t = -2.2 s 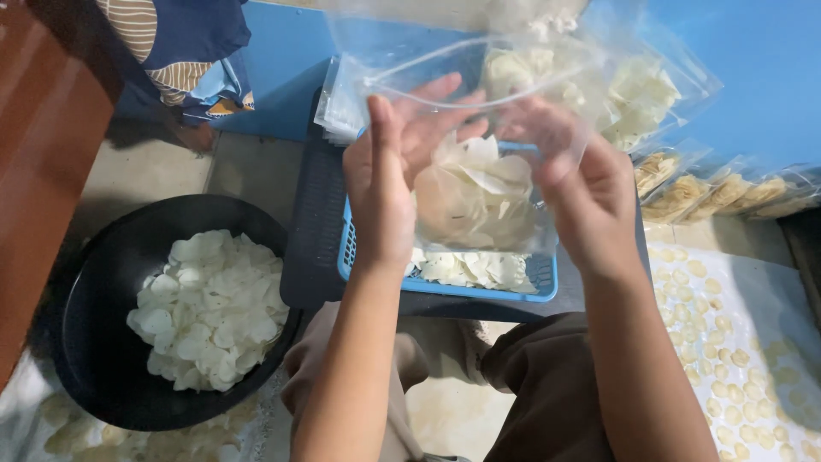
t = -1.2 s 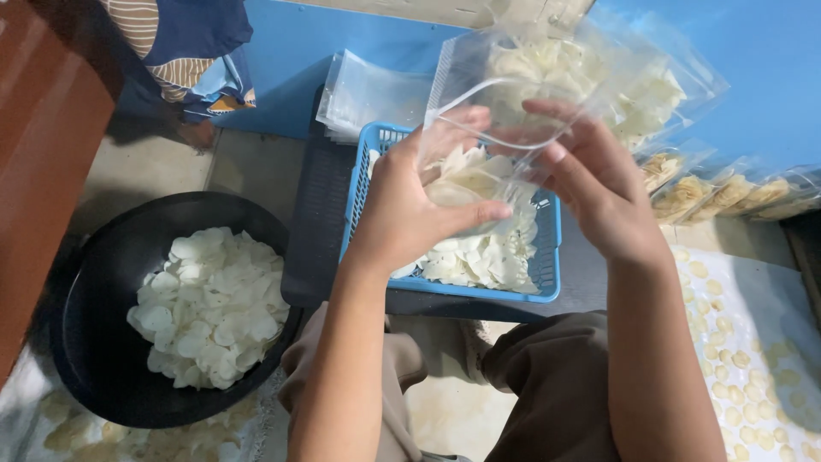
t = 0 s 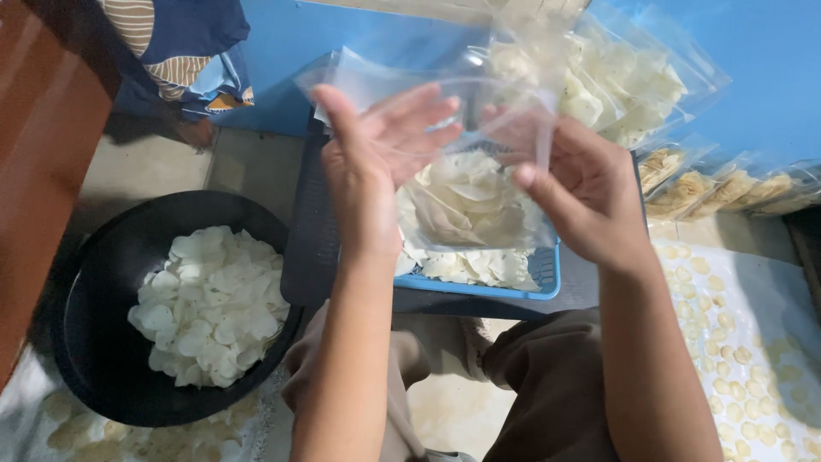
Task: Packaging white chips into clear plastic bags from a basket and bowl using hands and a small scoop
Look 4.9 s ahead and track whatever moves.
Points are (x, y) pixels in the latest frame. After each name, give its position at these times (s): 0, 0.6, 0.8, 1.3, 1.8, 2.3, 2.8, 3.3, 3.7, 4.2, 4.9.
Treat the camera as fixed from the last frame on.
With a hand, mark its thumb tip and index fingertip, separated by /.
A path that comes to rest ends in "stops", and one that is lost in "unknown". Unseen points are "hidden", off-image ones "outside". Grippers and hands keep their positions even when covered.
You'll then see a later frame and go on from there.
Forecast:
clear zip bag partly filled with chips: (468, 167) (514, 122) (509, 109) (559, 163) (546, 159) (466, 235) (458, 238) (462, 243) (452, 267) (458, 251) (466, 238)
white chip: hidden hidden hidden hidden hidden hidden hidden hidden hidden (514, 183) (479, 214)
left hand: (318, 112)/(435, 94) (527, 187)/(474, 118) (512, 179)/(469, 105) (537, 187)/(535, 114) (548, 268)/(488, 102) (453, 200)/(461, 188) (426, 204)/(452, 197) (435, 226)/(464, 209) (426, 247)/(454, 253) (429, 227)/(457, 215) (443, 201)/(459, 192)
right hand: (515, 175)/(507, 115) (560, 144)/(536, 132) (573, 132)/(552, 111) (588, 133)/(593, 117) (615, 142)/(603, 59) (453, 204)/(440, 218) (475, 229)/(488, 213) (471, 226)/(489, 220) (496, 221)/(494, 218) (530, 199)/(528, 190) (491, 220)/(484, 207)

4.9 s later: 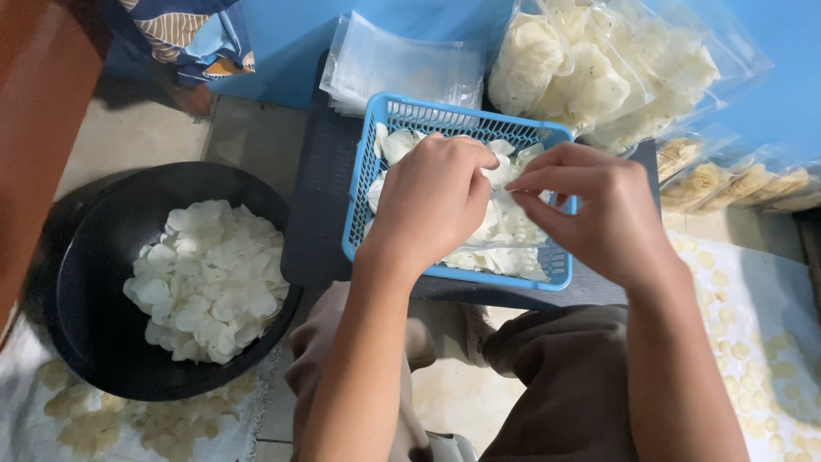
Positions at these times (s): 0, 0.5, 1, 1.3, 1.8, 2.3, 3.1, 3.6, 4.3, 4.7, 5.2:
clear zip bag partly filled with chips: (494, 221) (487, 225) (479, 249) (479, 252) (473, 247) (472, 238) (475, 213) (474, 214) (473, 221) (476, 216) (477, 234)
white chip: (509, 195) (492, 195) hidden hidden hidden hidden hidden hidden hidden hidden hidden
white chip: hidden hidden hidden hidden hidden hidden hidden (498, 167) (483, 205) (470, 177) hidden
left hand: (471, 180)/(488, 171) (472, 179)/(494, 171) (485, 178)/(491, 202) (471, 179)/(499, 183) (472, 176)/(496, 173) (458, 168)/(489, 165) (448, 168)/(475, 160) (442, 170)/(461, 159) (439, 174)/(466, 155) (444, 167)/(472, 158) (455, 171)/(483, 173)
right hand: (523, 202)/(516, 189) (515, 209)/(502, 195) (495, 224)/(502, 234) (459, 209)/(467, 221) (473, 218)/(478, 233) (467, 213)/(462, 227) (472, 222)/(480, 202) (530, 179)/(521, 172) (502, 204)/(514, 211) (487, 183)/(482, 175) (482, 211)/(496, 224)

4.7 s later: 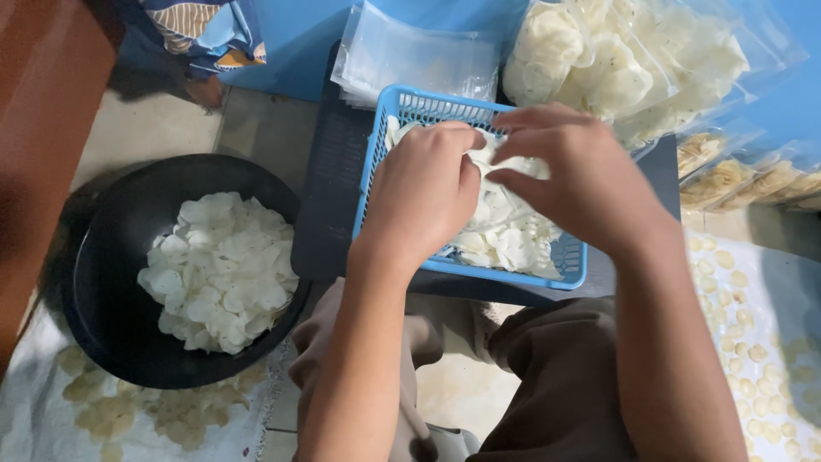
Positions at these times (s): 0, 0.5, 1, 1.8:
clear zip bag partly filled with chips: (490, 212) (491, 230) stops
left hand: (459, 162)/(487, 153) (471, 166)/(498, 168) (466, 170)/(490, 190) (466, 178)/(492, 162)
right hand: (501, 179)/(497, 170) (496, 207)/(510, 221) (488, 207)/(504, 221) (491, 212)/(490, 215)

